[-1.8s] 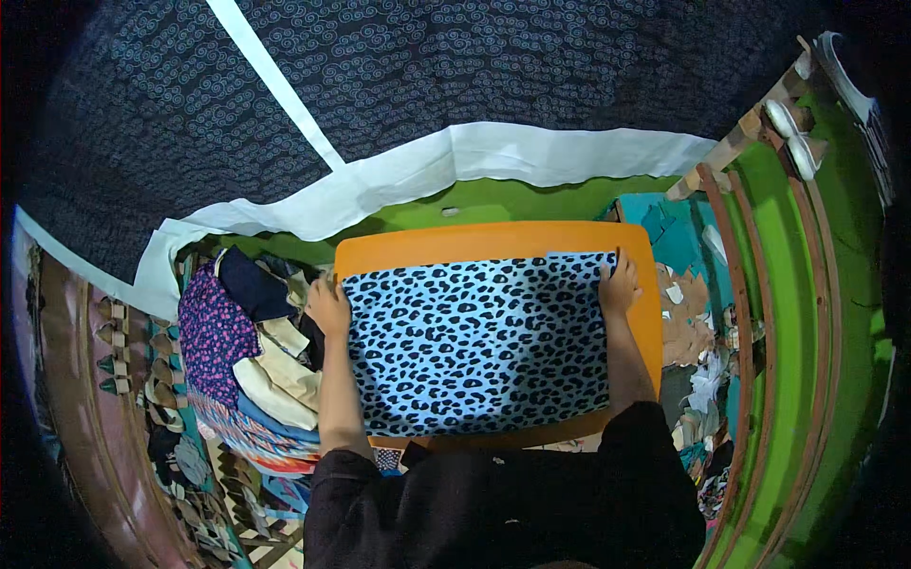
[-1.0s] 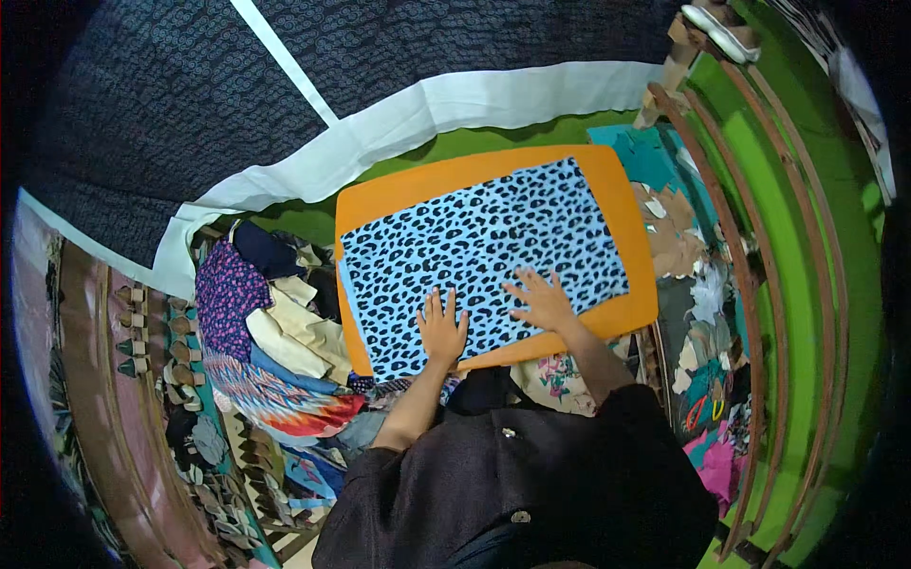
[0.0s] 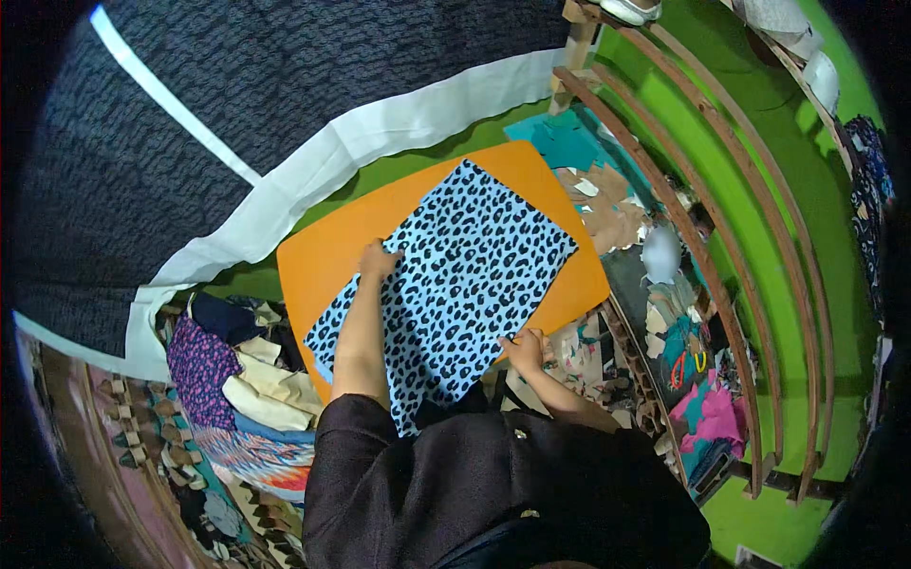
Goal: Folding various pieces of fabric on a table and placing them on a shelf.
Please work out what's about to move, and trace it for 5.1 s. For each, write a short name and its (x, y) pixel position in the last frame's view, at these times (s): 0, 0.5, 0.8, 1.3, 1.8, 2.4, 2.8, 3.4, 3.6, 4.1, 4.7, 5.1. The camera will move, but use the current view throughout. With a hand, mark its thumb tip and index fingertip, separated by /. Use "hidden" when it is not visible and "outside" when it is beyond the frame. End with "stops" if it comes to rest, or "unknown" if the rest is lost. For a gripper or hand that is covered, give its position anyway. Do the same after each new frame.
blue leopard-print fabric: (453, 289) (449, 288) (460, 295) (468, 304) (431, 292) (411, 267) (427, 296) (421, 289) (417, 291) (418, 287) (425, 289) (415, 273)
left hand: (400, 254)/(380, 243) (406, 254)/(389, 237) (418, 281)/(402, 260) (376, 268)/(382, 266) (305, 227)/(315, 232) (363, 342)/(363, 352) (379, 361)/(366, 370) (365, 330)/(353, 332) (365, 328)/(343, 321) (417, 302)/(406, 280) (368, 295)/(356, 298) (350, 251)/(339, 247)
right hand: (501, 343)/(514, 342) (510, 333)/(512, 329) (527, 332)/(528, 331) (578, 287)/(597, 274) (533, 217)/(544, 175) (505, 299)/(503, 284) (520, 307)/(525, 303) (488, 268)/(497, 262) (492, 262)/(506, 247) (441, 298)/(433, 275) (490, 290)/(511, 261) (512, 288)/(524, 267)

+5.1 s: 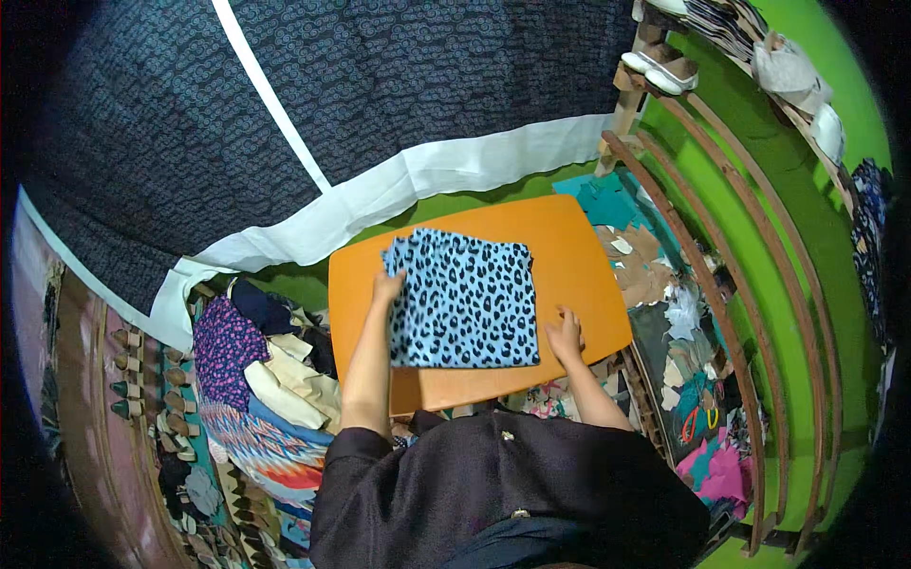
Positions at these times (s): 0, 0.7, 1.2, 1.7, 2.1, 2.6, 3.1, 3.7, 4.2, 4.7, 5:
blue leopard-print fabric: (463, 300) (542, 340) (560, 357) (556, 416) (657, 465) hidden hidden hidden hidden hidden hidden
left hand: (408, 268)/(397, 262) (564, 411)/(591, 395) (496, 372)/(477, 361) (510, 404)/(526, 407) (589, 465)/(607, 429) (779, 546)/(807, 509) unknown
right hand: (548, 327)/(562, 310) (611, 309)/(594, 305) (593, 370)/(596, 340) (586, 491)/(594, 454) (673, 554)/(702, 535) unknown

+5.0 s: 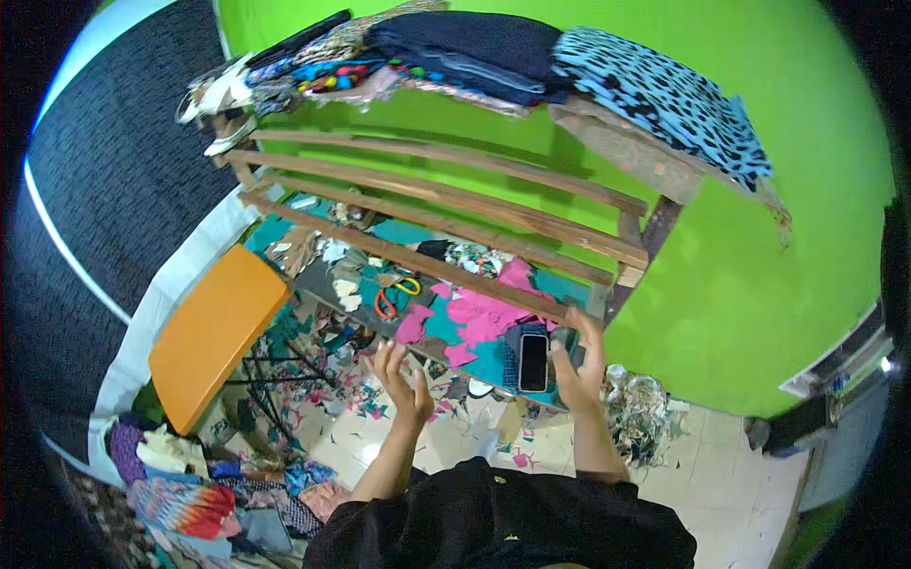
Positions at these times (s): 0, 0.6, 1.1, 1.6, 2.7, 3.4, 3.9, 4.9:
purple floral fabric: (125, 452) (125, 452) (125, 452) (125, 452) (118, 446) (148, 422) (191, 412) (244, 347)
left hand: (420, 370)/(405, 347) (320, 437)/(320, 431) (201, 451)/(201, 454) (201, 472)/(189, 468) (134, 465)/(133, 466) (159, 454)/(143, 448) (171, 429)/(171, 420) (231, 332)/(231, 332)
right hand: (559, 342)/(573, 315) (405, 369)/(400, 358) (226, 386)/(221, 380) (213, 426)/(202, 414) (172, 422)/(167, 417) (144, 427)/(146, 421) (193, 392)/(193, 379) (247, 304)/(251, 303)

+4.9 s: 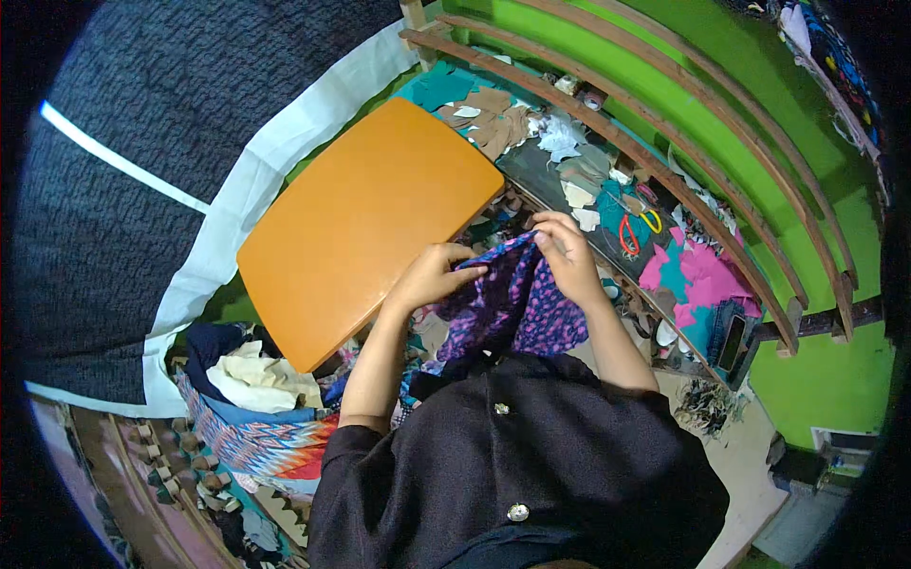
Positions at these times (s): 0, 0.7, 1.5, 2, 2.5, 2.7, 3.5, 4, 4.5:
purple floral fabric: (510, 302) (524, 245) (480, 241) (475, 247) (475, 237) (474, 258) (456, 162) (383, 198) (296, 281)
left hand: (483, 274)/(475, 269) (535, 221)/(529, 202) (451, 199)/(457, 225) (473, 218)/(475, 245) (418, 193)/(439, 216) (444, 223)/(448, 229) (248, 152)/(257, 141) (204, 247)/(193, 246) (202, 224)/(199, 217)
right hand: (536, 239)/(534, 233) (550, 227)/(549, 212) (504, 224)/(509, 219) (494, 230)/(496, 224) (549, 214)/(546, 210) (539, 223)/(542, 216) (677, 140)/(676, 126) (593, 163)/(584, 139) (423, 125)/(418, 119)

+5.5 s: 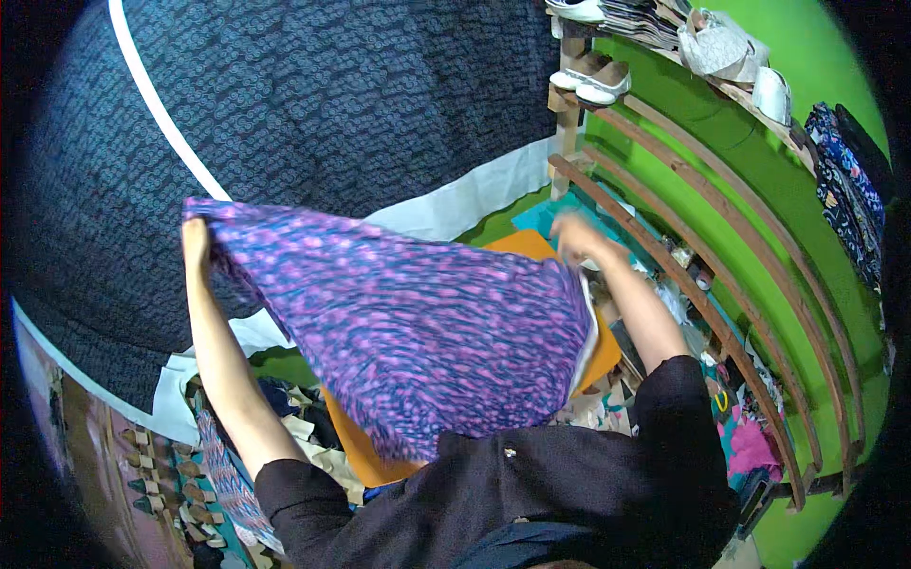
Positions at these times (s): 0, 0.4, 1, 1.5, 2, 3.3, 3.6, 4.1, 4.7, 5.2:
purple floral fabric: (420, 327) (372, 353) (315, 342) (368, 290) (349, 229) (457, 357) (456, 353) (458, 345) (448, 361) (452, 370)
left hand: (191, 225)/(197, 228) (163, 186)/(179, 173) (112, 185)/(118, 152) (177, 275)/(181, 279) (192, 335)/(189, 310) (427, 432)/(407, 420) (435, 415)/(414, 402) (428, 425)/(406, 405) (477, 410)/(467, 399) (515, 397)/(512, 393)
right hand: (562, 242)/(560, 240) (484, 260)/(478, 181) (413, 361)/(362, 321) (475, 161)/(471, 153) (599, 154)/(598, 137) (548, 375)/(549, 348) (518, 393)/(524, 360) (572, 372)/(574, 346) (537, 385)/(533, 380) (527, 403)/(524, 388)

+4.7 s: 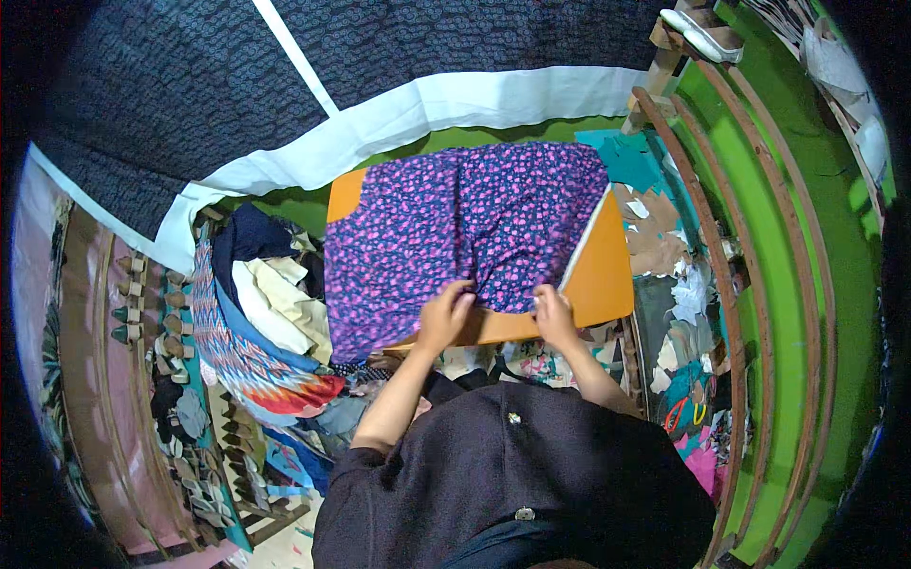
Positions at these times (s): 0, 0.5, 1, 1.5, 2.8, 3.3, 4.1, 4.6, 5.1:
purple floral fabric: (458, 239) (457, 245) (468, 246) (453, 252) (494, 238) (506, 229) (507, 227) (489, 236) (494, 326)
left hand: (468, 300)/(463, 284) (511, 299)/(509, 294) (509, 278)/(508, 260) (473, 313)/(482, 264) (417, 302)/(432, 309) (473, 319)/(477, 326) (439, 341)/(438, 338) (318, 317)/(319, 304) (295, 343)/(297, 338)
right hand: (538, 301)/(536, 294) (521, 313)/(523, 295) (537, 309)/(543, 272) (505, 305)/(490, 289) (535, 244)/(539, 248) (480, 347)/(472, 328) (514, 236)/(518, 230) (576, 253)/(584, 237) (639, 369)/(640, 354)

